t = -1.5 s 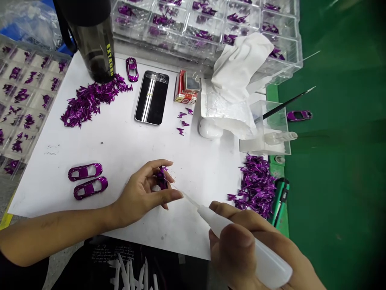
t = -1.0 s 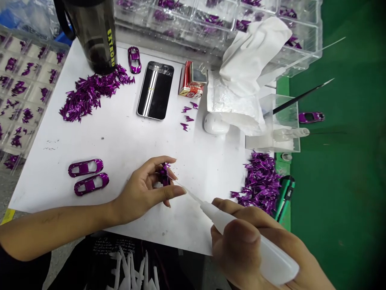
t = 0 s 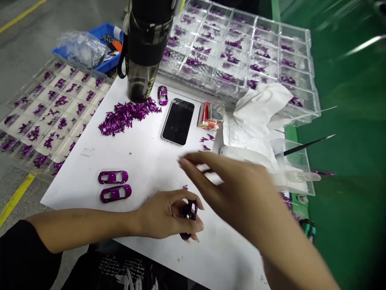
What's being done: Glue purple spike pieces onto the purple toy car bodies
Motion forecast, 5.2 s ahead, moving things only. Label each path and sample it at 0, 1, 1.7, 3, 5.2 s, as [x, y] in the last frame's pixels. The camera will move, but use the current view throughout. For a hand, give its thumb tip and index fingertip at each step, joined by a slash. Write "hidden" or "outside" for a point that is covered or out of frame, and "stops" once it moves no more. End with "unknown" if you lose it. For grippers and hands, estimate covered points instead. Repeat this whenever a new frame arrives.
purple toy car body: [189, 219] [186, 211] [205, 218] [195, 219] [184, 202]
small purple spike piece: hidden [197, 153] [208, 211] [195, 219] hidden
left hand: [219, 239]/[202, 214] [210, 223]/[198, 197] [211, 221]/[205, 199] [196, 228]/[208, 188] [187, 209]/[189, 199]
right hand: [181, 165]/[179, 170] [199, 158]/[195, 154] [209, 219]/[206, 204] [197, 231]/[197, 203] unknown

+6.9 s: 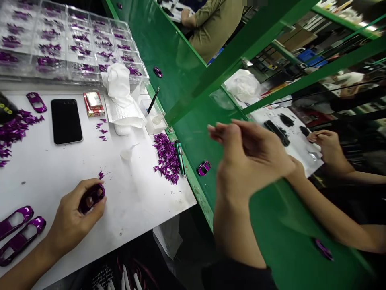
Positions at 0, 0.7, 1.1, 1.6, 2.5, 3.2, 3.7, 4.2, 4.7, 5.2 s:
white glue bottle: [127, 154] [127, 154] [127, 154] [127, 154] [127, 152] hidden hidden [134, 143] [119, 150] [119, 150]
purple toy car body: [92, 198] [84, 201] [138, 194] [265, 152] hidden hidden hidden hidden hidden hidden
purple toy car body: [204, 168] [204, 168] [204, 168] [214, 189] [83, 191] [82, 180] [82, 181] [83, 182] [88, 188] [89, 190]
left hand: [106, 195]/[102, 184] [94, 203]/[95, 180] [106, 223]/[117, 182] [108, 198]/[118, 188] [99, 184]/[97, 172] [99, 181]/[92, 166] [99, 180]/[93, 167] [97, 179]/[92, 166] [96, 179]/[95, 172] [101, 187]/[97, 178]

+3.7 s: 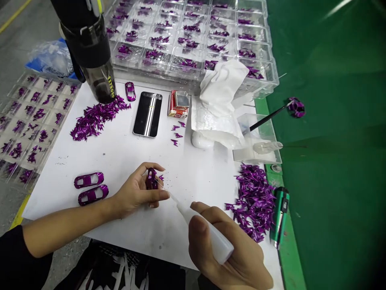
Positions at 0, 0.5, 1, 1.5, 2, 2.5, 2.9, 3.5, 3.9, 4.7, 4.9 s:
white glue bottle: hidden [215, 165] [187, 162] stops
purple toy car body: [151, 182] [152, 185] [161, 200] [159, 202] [156, 197] [154, 195] [153, 192] [151, 189] [151, 202] [142, 287] [141, 267]
small purple spike piece: hidden hidden hidden hidden hidden [186, 197] [165, 185] hidden hidden hidden hidden
left hand: [172, 194]/[161, 171] [167, 190]/[163, 170] [169, 190]/[163, 178] [172, 202]/[164, 186] [172, 202]/[164, 184] [161, 178]/[167, 175] [162, 179]/[165, 179] [160, 177]/[162, 178] [159, 185]/[161, 186] outside outside/[154, 287]

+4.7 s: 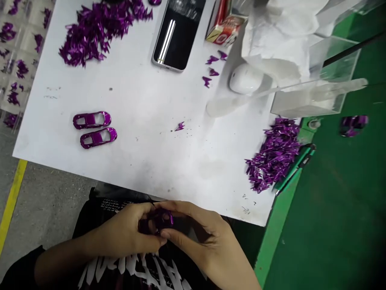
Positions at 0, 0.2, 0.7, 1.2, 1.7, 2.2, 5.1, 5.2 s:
purple toy car body: [159, 221] [159, 207] [161, 201] [159, 199] [157, 210] [222, 219] [190, 141] [189, 141]
left hand: [168, 244]/[168, 231] [168, 228]/[165, 220] [179, 217]/[174, 204] [174, 215]/[176, 199] [165, 233]/[170, 210] [202, 214]/[227, 174] [211, 154]/[213, 141] [208, 154]/[211, 144]
right hand: [161, 224]/[159, 205] [162, 208]/[157, 194] [159, 199]/[159, 192] [153, 196]/[161, 189] [153, 214]/[158, 204] [261, 236]/[217, 179] unknown

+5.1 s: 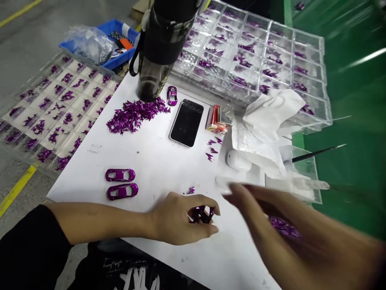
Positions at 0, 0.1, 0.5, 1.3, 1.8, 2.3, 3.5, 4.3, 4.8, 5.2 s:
purple toy car body: [201, 214] [200, 214] [202, 216] [188, 208] [187, 206] [187, 209] [184, 206] [182, 208] [189, 215] [217, 253]
thin metal needle tool: [340, 118] [340, 118] [340, 118] hidden hidden hidden hidden hidden [344, 186] hidden
small purple spike piece: hidden hidden hidden [219, 210] [239, 224] [211, 212] hidden hidden hidden hidden
left hand: [221, 235]/[221, 221] [218, 234]/[220, 224] [218, 238]/[221, 225] [230, 229]/[221, 203] [222, 231]/[217, 201] [211, 226]/[221, 206] [195, 213]/[205, 210] [200, 214]/[207, 211] [222, 241]/[238, 229] [241, 287]/[237, 246]

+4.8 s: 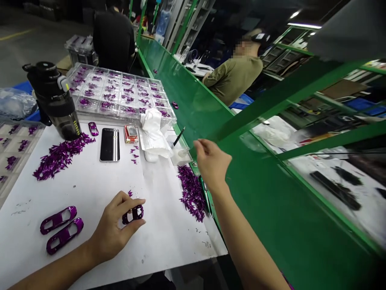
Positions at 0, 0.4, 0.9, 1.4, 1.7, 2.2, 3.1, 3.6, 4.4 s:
white glue bottle: [149, 169] [149, 169] [149, 169] [149, 169] [149, 169] [149, 169] [165, 179] [160, 185] [162, 167]
purple toy car body: [133, 214] [152, 230] [378, 240] [378, 240] [378, 240] hidden hidden hidden hidden
purple toy car body: [201, 214] [201, 214] outside outside outside [115, 240] [125, 157] stops
left hand: [142, 217]/[146, 202] [153, 240]/[152, 214] [148, 230]/[149, 208] [163, 271]/[152, 234] [163, 271]/[139, 239] [127, 227]/[119, 209] [137, 173]/[127, 162] [137, 173]/[127, 162] [133, 171]/[126, 163]
right hand: [198, 142]/[198, 142] [162, 249]/[159, 235] outside outside outside/[145, 265] [160, 210]/[162, 211] [153, 168]/[166, 179] [150, 176]/[154, 189] [162, 166]/[158, 163]

